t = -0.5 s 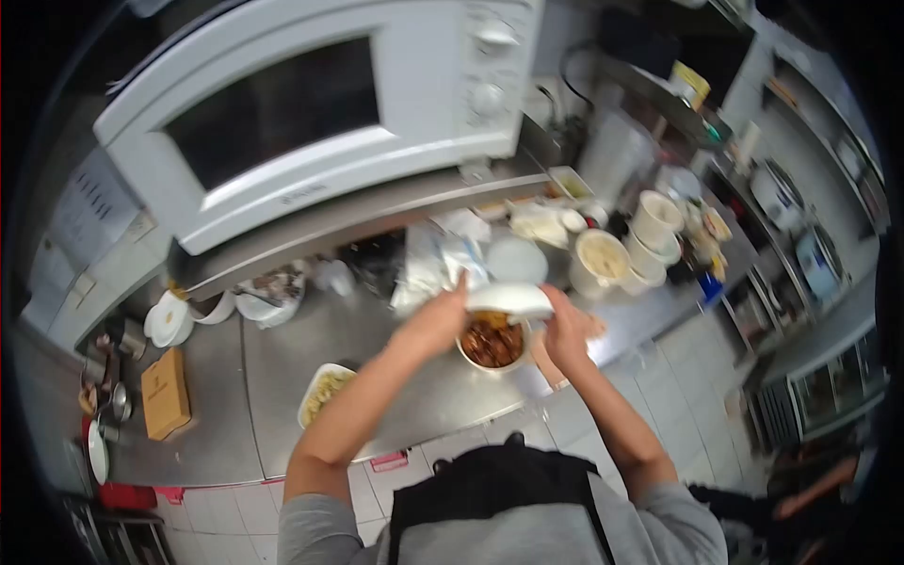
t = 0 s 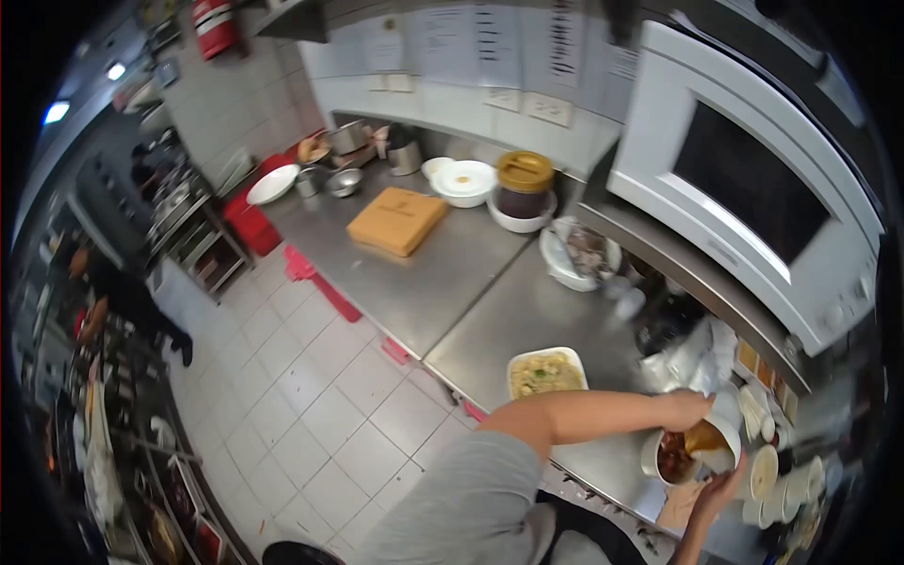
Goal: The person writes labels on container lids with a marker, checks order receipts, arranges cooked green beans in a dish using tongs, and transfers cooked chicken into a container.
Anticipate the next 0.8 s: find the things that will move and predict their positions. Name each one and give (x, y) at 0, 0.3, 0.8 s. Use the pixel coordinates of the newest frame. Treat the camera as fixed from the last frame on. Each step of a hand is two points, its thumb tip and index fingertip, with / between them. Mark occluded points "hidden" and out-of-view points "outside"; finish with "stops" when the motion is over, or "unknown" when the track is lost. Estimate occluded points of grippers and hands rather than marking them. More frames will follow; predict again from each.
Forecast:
white square dish: (713, 442) (709, 436) (621, 385)
left hand: (693, 416)/(710, 397) (684, 418)/(704, 398) (585, 411)/(594, 419)
right hand: (732, 470)/(743, 452) (730, 467)/(744, 446) (719, 432)/(726, 411)

